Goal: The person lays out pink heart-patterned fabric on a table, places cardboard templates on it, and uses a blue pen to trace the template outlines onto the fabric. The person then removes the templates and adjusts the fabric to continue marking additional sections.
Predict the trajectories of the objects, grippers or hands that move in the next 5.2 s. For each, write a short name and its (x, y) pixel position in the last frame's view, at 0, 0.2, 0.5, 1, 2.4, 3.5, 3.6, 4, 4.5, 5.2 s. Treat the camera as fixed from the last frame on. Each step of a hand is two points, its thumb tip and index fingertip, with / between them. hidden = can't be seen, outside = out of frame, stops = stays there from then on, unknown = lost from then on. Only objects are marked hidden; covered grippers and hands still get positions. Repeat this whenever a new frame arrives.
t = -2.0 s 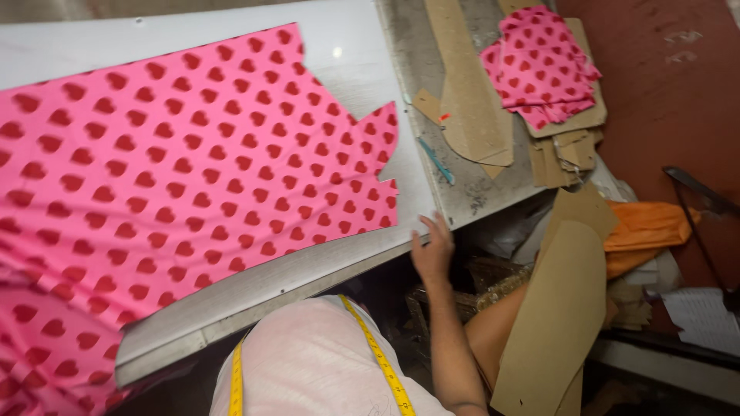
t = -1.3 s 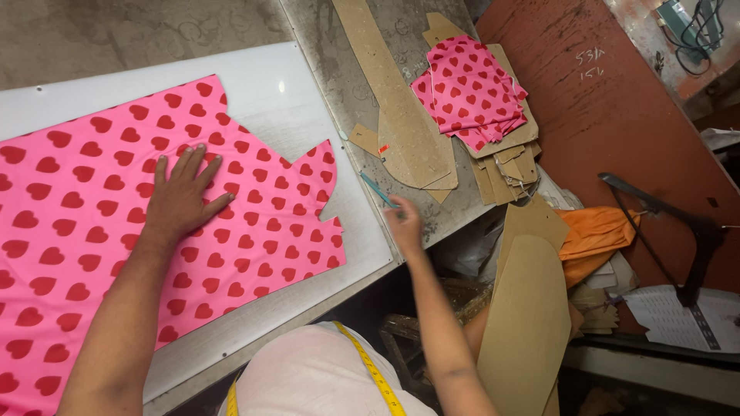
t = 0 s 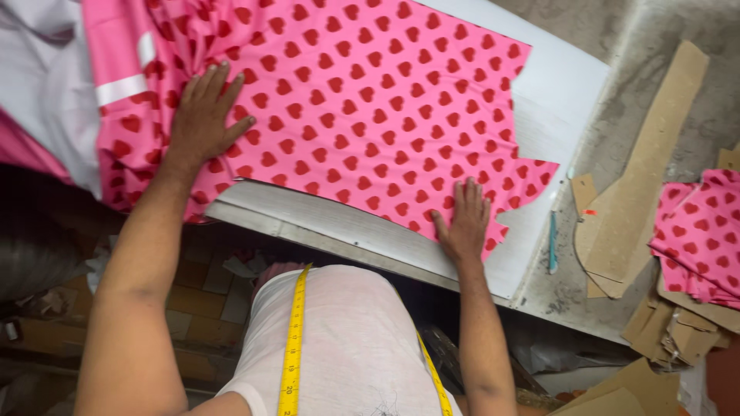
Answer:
blue pen-like tool: (553, 240) (553, 240) (553, 240) (553, 240) (553, 240) (553, 240) (553, 240) (554, 241) (566, 266) (500, 279)
small cardboard template marked XS: (584, 196) (584, 196) (584, 196) (584, 196) (604, 301) (506, 210) (474, 219) (454, 216) (448, 213) (438, 218)
left hand: (259, 122)/(247, 77) (251, 137)/(254, 109) (190, 149)/(143, 114) (103, 153)/(92, 114) (479, 220)/(494, 191) (448, 217)/(479, 202) (440, 226)/(467, 210) (393, 218)/(410, 184) (388, 216)/(399, 183) (383, 221)/(395, 191)
right hand: (432, 213)/(460, 182) (433, 207)/(459, 177) (327, 175)/(332, 140) (275, 142)/(279, 103) (608, 300)/(620, 308) (527, 267)/(535, 257) (551, 273)/(560, 265) (558, 270)/(572, 255) (547, 274)/(552, 264) (487, 273)/(490, 270)

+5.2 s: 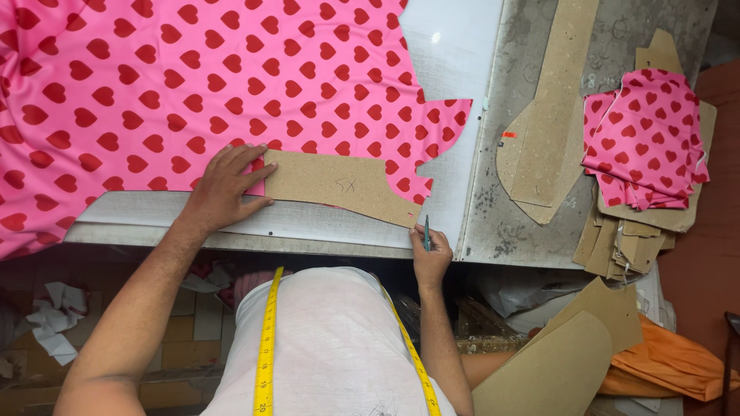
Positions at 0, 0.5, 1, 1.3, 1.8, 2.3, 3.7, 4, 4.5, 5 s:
blue pen-like tool: (427, 235) (365, 180) (277, 139) (319, 151) (398, 154) (407, 199) (494, 219) (530, 213) (531, 221) (342, 159)
small cardboard template marked XS: (341, 185) (333, 179) (329, 190) (321, 185) (341, 177) (317, 184) (353, 184) stops
long narrow cardboard template: (557, 87) (557, 87) (557, 87) (557, 87) (557, 87) (557, 87) (557, 87) (578, 69) (560, 74) (434, 100)
left hand: (272, 203)/(275, 166) (307, 223)/(309, 192) (307, 230)/(309, 196) (310, 224)/(310, 192) (358, 201)/(352, 175) (373, 208)/(376, 161) (162, 181)/(166, 177) (151, 192)/(155, 189) (138, 210)/(139, 200) (81, 197)/(79, 181)
right hand: (413, 231)/(417, 226) (359, 192)/(360, 173) (281, 158)/(261, 138) (334, 162)/(310, 146) (409, 160)/(395, 149) (416, 209)/(407, 195) (497, 198)/(497, 190) (532, 195)/(543, 190) (561, 187)/(553, 186) (329, 165)/(328, 151)

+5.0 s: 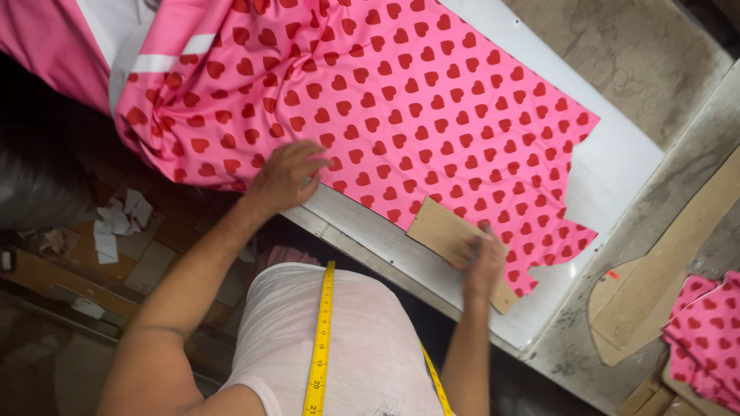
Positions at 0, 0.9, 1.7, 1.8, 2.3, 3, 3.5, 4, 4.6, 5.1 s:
blue pen-like tool: (483, 237) (312, 166) (393, 284) (442, 311) (473, 346) (428, 311) (447, 278) (340, 161) (433, 218) (512, 293)
small cardboard template marked XS: (454, 239) (454, 239) (454, 239) (454, 239) (432, 272) (375, 225) (377, 216) (359, 208) (381, 200) (396, 205)
left hand: (318, 178)/(328, 167) (288, 158)/(330, 135) (331, 184)/(358, 170) (369, 221)/(392, 206) (383, 266)/(409, 239) (329, 211)/(337, 193) (331, 211)/(339, 187) (329, 211)/(334, 188) (329, 207)/(335, 184) (331, 206)/(350, 174)
right hand: (486, 239)/(484, 227) (307, 167)/(317, 152) (386, 277)/(397, 269) (433, 297)/(441, 295) (489, 325)/(485, 326) (426, 287)/(431, 284) (436, 270)/(447, 267) (352, 177)/(343, 155) (438, 228)/(430, 213) (503, 287)/(516, 282)

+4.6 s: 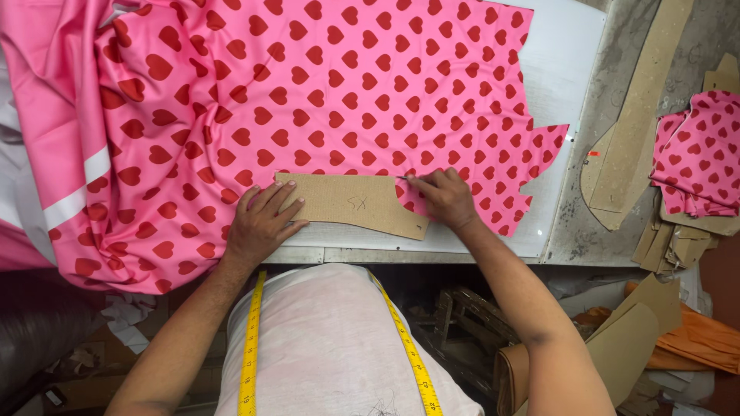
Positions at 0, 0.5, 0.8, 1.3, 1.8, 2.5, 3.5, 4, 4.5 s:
blue pen-like tool: (410, 178) (517, 206) (516, 234) (483, 225) (443, 215) (736, 280) (514, 336) outside (574, 264)
small cardboard template marked XS: (350, 201) (367, 215) (373, 126) (373, 126) (373, 126) (335, 112) (490, 279) (605, 397) hidden
cut strip of pink heart fabric: hidden hidden (392, 202) (422, 232) (404, 236) outside stops
left hand: (305, 222)/(298, 199) (307, 226)/(307, 187) (306, 176)/(295, 153) (321, 204)/(311, 194) (325, 216)/(318, 191) (282, 138)/(275, 87) (459, 261)/(506, 241) (410, 218)/(421, 179) (415, 212)/(419, 173)
right hand: (420, 184)/(406, 175) (506, 204)/(517, 193) (500, 229)/(513, 230) (465, 244)/(469, 233) (431, 220)/(439, 216) (736, 256)/outside (507, 328)/(506, 325) (580, 409)/(589, 404) (567, 254)/(567, 242)

